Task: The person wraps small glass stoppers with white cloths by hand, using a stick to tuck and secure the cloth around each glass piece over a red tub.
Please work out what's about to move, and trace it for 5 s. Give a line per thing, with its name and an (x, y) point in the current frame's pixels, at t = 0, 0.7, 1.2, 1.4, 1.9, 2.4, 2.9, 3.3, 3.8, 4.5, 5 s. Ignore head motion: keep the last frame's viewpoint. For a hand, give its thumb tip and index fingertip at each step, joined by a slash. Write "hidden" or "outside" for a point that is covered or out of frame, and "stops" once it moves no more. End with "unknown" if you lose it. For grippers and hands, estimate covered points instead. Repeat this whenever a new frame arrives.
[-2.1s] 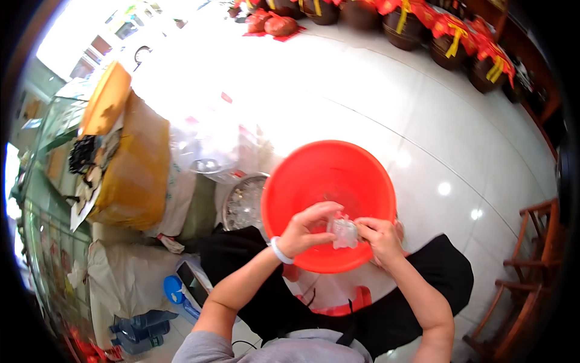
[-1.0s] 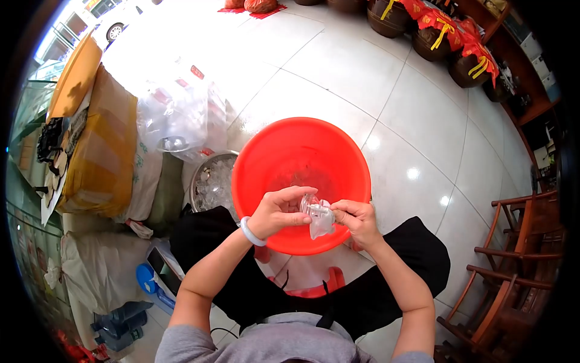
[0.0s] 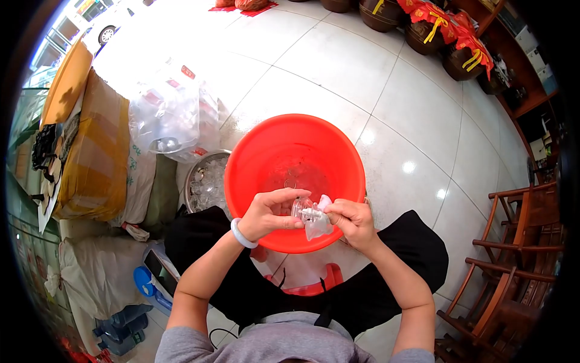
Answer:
small white cloth: (318, 222) (317, 214) (317, 221) (314, 223) (310, 228) (312, 230) (310, 232) (319, 195) (314, 212) (309, 227) (311, 227)
left hand: (302, 225)/(309, 193) (299, 211)/(303, 183) (303, 217)/(309, 188) (303, 222)/(310, 192) (303, 225)/(309, 191) (300, 229)/(307, 196) (303, 225)/(307, 191) (303, 219)/(305, 188) (306, 219)/(307, 190) (305, 224)/(307, 192) (305, 224)/(308, 191)

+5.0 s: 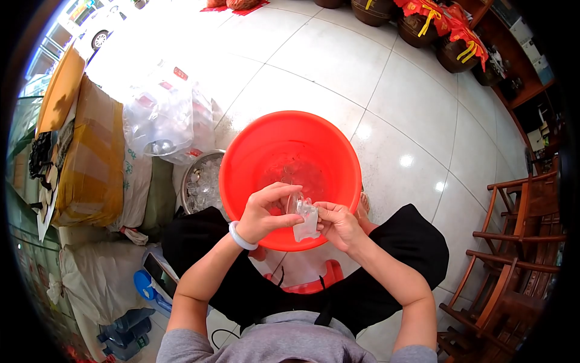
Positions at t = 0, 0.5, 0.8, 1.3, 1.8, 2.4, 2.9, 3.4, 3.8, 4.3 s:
small white cloth: (306, 224) (311, 219) (309, 217) (310, 216) (309, 225) (309, 228) (304, 233) (311, 223) (313, 196) (315, 204)
thin wooden stick: hidden hidden (313, 203) (315, 202) hidden hidden (309, 218) (317, 209) (332, 200) (322, 209)
left hand: (300, 221)/(302, 189) (297, 218)/(301, 188) (293, 204)/(297, 184) (291, 193)/(301, 186) (297, 222)/(302, 190) (293, 228)/(300, 194) (289, 216)/(297, 194) (292, 194)/(304, 196) (297, 210)/(300, 185) (301, 218)/(304, 189)
right hand: (319, 207)/(310, 207) (319, 211)/(313, 212) (319, 204)/(314, 205) (323, 208)/(318, 203) (317, 214)/(310, 211) (318, 218)/(312, 213) (314, 224)/(308, 218) (324, 216)/(322, 211) (351, 202)/(347, 200) (338, 211)/(331, 206)

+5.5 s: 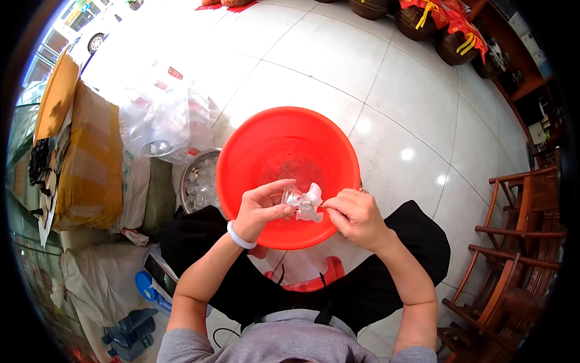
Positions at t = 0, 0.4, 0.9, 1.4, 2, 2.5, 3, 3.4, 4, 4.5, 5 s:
small white cloth: (310, 204) (301, 221) (297, 225) (300, 220) (304, 220) (302, 227) (305, 228) (307, 232) (309, 211) (304, 224) (305, 227)
thin wooden stick: (319, 206) (309, 213) hidden hidden (310, 214) hidden hidden hidden (310, 206) hidden hidden
left hand: (290, 207)/(294, 181) (292, 222)/(297, 187) (286, 219)/(291, 184) (288, 206)/(296, 186) (292, 215)/(297, 186) (287, 216)/(293, 182) (283, 227)/(296, 190) (286, 227)/(297, 190) (291, 219)/(295, 186) (291, 220)/(293, 185) (286, 220)/(293, 188)
right hand: (330, 211)/(329, 207) (316, 214)/(311, 214) (312, 213)/(304, 214) (312, 215)/(311, 210) (313, 218)/(311, 211) (311, 210)/(302, 215) (311, 224)/(311, 222) (313, 222)/(311, 219) (320, 208)/(317, 202) (315, 207)/(304, 208) (314, 216)/(309, 215)

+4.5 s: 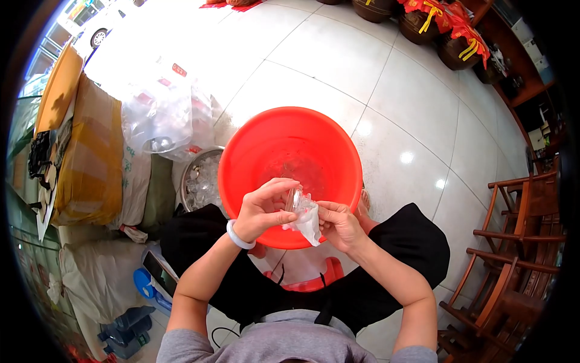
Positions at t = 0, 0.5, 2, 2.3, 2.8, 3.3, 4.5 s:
small white cloth: (308, 223) (310, 226) (311, 224) (310, 223) (315, 222) (319, 215) (317, 222)
left hand: (296, 219)/(299, 184) (291, 219)/(299, 187) (290, 205)/(299, 187) (288, 201)/(299, 193) (293, 212)/(298, 188) (296, 221)/(301, 189) (297, 224)/(302, 190)
right hand: (319, 207)/(309, 207) (319, 215)/(313, 214) (320, 211)/(313, 209) (319, 213)/(314, 211) (323, 207)/(316, 205) (324, 209)/(319, 209) (325, 211)/(321, 211)

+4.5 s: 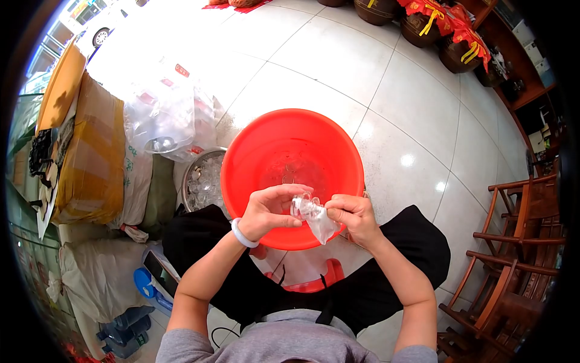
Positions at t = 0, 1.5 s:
left hand: (300, 225)/(305, 191) (296, 206)/(307, 199)

